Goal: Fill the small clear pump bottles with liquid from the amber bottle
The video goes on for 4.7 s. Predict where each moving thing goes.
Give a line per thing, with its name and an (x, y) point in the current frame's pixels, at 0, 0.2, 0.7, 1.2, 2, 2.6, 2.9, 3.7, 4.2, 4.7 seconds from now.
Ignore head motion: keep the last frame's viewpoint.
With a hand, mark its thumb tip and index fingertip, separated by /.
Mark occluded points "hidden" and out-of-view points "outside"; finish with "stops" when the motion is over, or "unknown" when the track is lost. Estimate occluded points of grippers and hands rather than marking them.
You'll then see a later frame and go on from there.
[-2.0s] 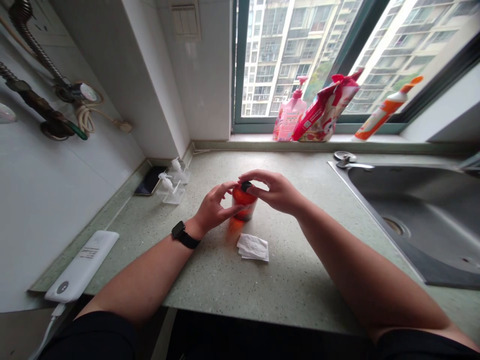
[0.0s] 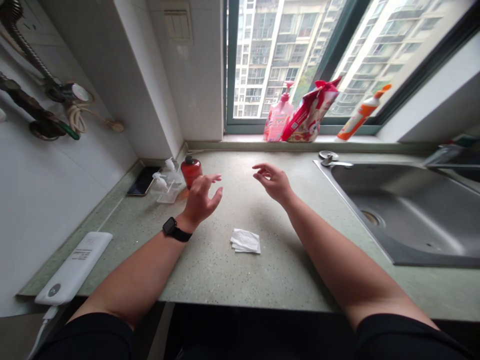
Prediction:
folded white tissue: (245, 241) (245, 241) (245, 241) (245, 241) (240, 222) (245, 222) (245, 222) (244, 221) (241, 220) (249, 239)
left hand: (220, 189)/(221, 178) (232, 200)/(232, 201) (234, 203)/(223, 211) (241, 218)/(235, 219) (235, 211)/(231, 212) (238, 231)/(238, 225) (239, 230)/(237, 228) (239, 223)/(236, 220) (237, 229)/(235, 217) (240, 231)/(237, 231)
right hand: (253, 174)/(252, 171) (259, 172)/(254, 173) (257, 193)/(248, 201) (252, 199)/(247, 205) (252, 224)/(247, 225) (255, 222)/(252, 224) (258, 223)/(255, 225) (252, 218)/(250, 217) (251, 224)/(248, 216) (250, 228)/(256, 230)

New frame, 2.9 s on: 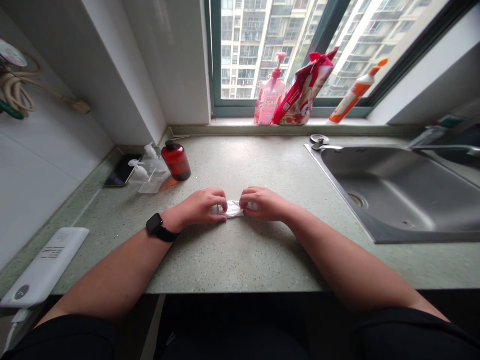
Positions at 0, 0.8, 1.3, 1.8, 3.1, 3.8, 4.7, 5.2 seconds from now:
amber bottle: (176, 162) (176, 162) (176, 162) (176, 162) (180, 164) (223, 184) (228, 183) (230, 182)
black bottle cap: (169, 144) (169, 144) (169, 144) (169, 144) (175, 147) (223, 168) (229, 166) (232, 165)
folded white tissue: (233, 209) (232, 208) (229, 208) (237, 226) stops
left hand: (227, 218)/(225, 216) (226, 211)/(224, 208) (225, 217)/(223, 205) (228, 219)/(225, 219) (191, 165)/(173, 154) (231, 193)/(220, 172) (235, 192)/(227, 172) (237, 192)/(228, 168)
right hand: (247, 209)/(243, 212) (241, 205)/(239, 204) (240, 211)/(237, 203) (238, 215)/(245, 217) (244, 197)/(238, 189) (242, 169)/(239, 166) (226, 168)/(224, 165) (237, 166)/(232, 164)

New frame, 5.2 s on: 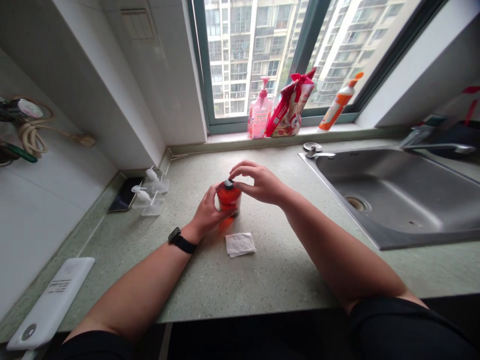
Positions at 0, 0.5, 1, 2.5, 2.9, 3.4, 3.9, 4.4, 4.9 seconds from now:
amber bottle: (229, 199) (230, 198) (230, 199) (240, 187) (259, 172) (251, 177) stops
black bottle cap: (229, 184) (230, 182) (230, 184) (271, 194) (275, 195) stops
small clear square bottle: (150, 204) (150, 204) (150, 204) (150, 204) (150, 204) (150, 204) (150, 204) (150, 199) (233, 209)
white pump head with tube: (142, 194) (142, 194) (142, 194) (142, 194) (142, 194) (142, 194) (142, 194) (145, 190) (241, 202)
left hand: (236, 208)/(226, 186) (236, 209)/(222, 184) (236, 208)/(222, 185) (246, 196)/(231, 172) (263, 180)/(252, 154) (258, 186)/(241, 158) (150, 188)/(117, 177) (160, 201)/(144, 198) (243, 218)/(230, 196)
right hand: (234, 185)/(229, 183) (231, 185)/(229, 176) (227, 187)/(223, 185) (270, 202)/(268, 195) (273, 202)/(272, 197) (269, 194)/(271, 188) (268, 186)/(273, 190) (247, 210)/(245, 212) (244, 210)/(247, 197)

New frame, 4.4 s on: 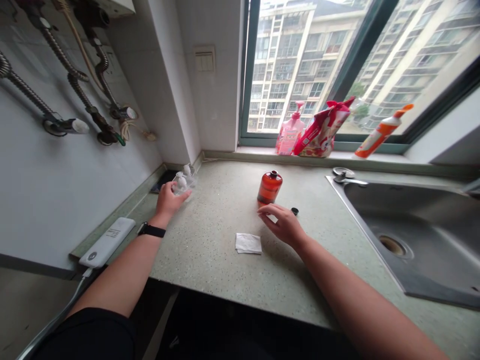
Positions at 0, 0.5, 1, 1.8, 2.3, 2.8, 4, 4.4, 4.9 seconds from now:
small clear square bottle: (182, 188) (248, 210) (249, 212) (247, 209) (246, 209) stops
white pump head with tube: (181, 180) (257, 206) (259, 210) (258, 207) (256, 206) (257, 204) (271, 204) (275, 205) (298, 194)
left hand: (190, 191)/(179, 186) (256, 221)/(248, 199) (255, 222)/(250, 202) (253, 219)/(250, 200) (253, 219)/(249, 199) (253, 218)/(249, 199) (250, 216)/(246, 196) stops
right hand: (261, 215)/(258, 216) (259, 212)/(263, 202) (252, 211)/(257, 206) (251, 212)/(253, 203) (255, 210)/(255, 203) (257, 209)/(259, 203) (262, 209)/(263, 198) (271, 208)/(273, 204) (293, 199)/(293, 193)

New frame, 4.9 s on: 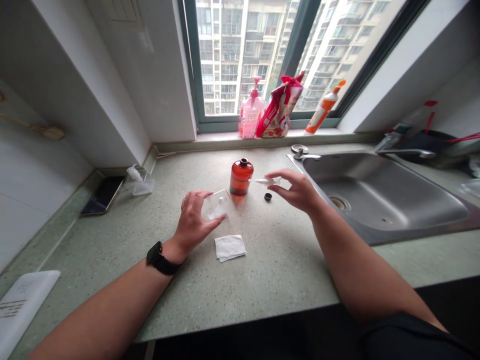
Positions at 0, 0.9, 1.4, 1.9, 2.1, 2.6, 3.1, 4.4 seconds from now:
small clear square bottle: (217, 207) (217, 205) (217, 204) (215, 201) stops
white pump head with tube: (271, 181) (291, 195) stops
left hand: (222, 215)/(214, 195) (220, 214)/(213, 194) (220, 213)/(213, 194) (217, 208)/(208, 192) (215, 206)/(205, 191) stops
right hand: (267, 187)/(265, 180) (286, 199)/(285, 197) (285, 200)/(282, 192) (265, 183)/(266, 169) (251, 173)/(260, 150) (237, 183)/(250, 158) (237, 184)/(253, 156) (234, 186)/(242, 167)

